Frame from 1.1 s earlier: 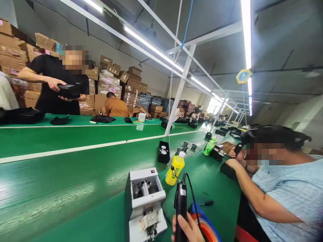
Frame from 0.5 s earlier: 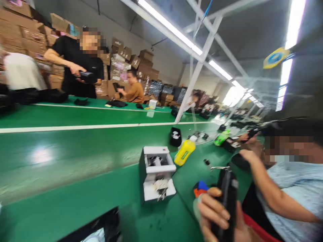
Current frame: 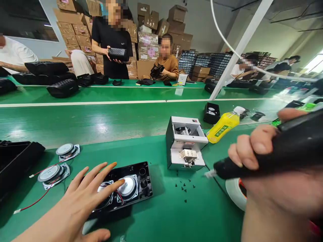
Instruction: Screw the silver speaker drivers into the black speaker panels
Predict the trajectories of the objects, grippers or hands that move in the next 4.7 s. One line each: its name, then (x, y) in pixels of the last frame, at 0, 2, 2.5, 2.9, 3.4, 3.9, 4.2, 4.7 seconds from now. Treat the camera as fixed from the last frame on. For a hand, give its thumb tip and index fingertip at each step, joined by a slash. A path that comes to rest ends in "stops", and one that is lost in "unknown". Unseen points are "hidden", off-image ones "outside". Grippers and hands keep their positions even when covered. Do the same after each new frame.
black electric screwdriver: (280, 149) (173, 146) (172, 148) (170, 149) (169, 151) (173, 145) (169, 144) (165, 145)
black speaker panel with two silver drivers: (117, 190) (132, 208) (135, 209) (136, 209) (134, 209) stops
left hand: (104, 226)/(121, 185) (141, 207)/(143, 192) (144, 215)/(143, 200) (146, 217)/(146, 199) (146, 212)/(146, 198) (146, 213)/(147, 199) (147, 213)/(148, 198) (146, 213)/(145, 199)
right hand: outside/(281, 113) (189, 129)/(164, 131) unknown

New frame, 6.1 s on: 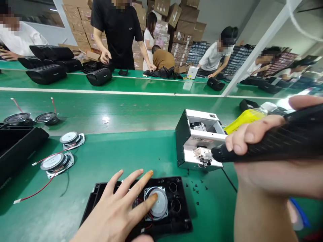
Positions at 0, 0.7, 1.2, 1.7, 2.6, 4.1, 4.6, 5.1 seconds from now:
black electric screwdriver: (283, 140) hidden hidden (162, 162) (148, 165) (271, 127) (237, 130) (188, 134)
black speaker panel with two silver drivers: (139, 207) (146, 209) (153, 212) (151, 212) (149, 213) (155, 209) (156, 210) (158, 210)
left hand: (147, 234)/(157, 199) (139, 233)/(159, 205) outside/(160, 209) outside/(158, 207) outside/(158, 208) (131, 216)/(137, 195) (131, 215)/(140, 197) (133, 221)/(143, 197)

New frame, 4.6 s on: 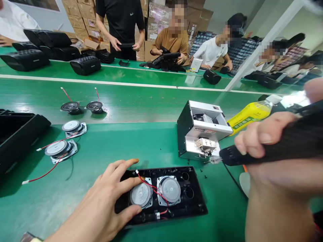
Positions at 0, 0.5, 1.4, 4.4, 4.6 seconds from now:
black electric screwdriver: (247, 112) (199, 112) (165, 126) hidden (94, 151)
black speaker panel with two silver drivers: (157, 194) (160, 194) (158, 195) (151, 198) (151, 198)
left hand: (134, 197)/(142, 182) (136, 203)/(145, 182) (136, 200)/(147, 181) (126, 237)/(132, 202) (126, 238)/(132, 202)

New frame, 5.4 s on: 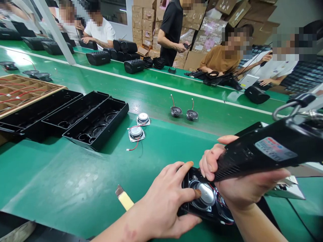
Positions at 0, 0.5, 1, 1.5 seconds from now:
black electric screwdriver: (257, 151) (257, 146) (233, 143) hidden
left hand: (200, 222)/(203, 198) (199, 222)/(203, 199) (193, 210)/(202, 194) (192, 196)/(213, 183)
right hand: (297, 178)/(220, 142) (300, 176)/(216, 139) (259, 162)/(206, 138) unknown

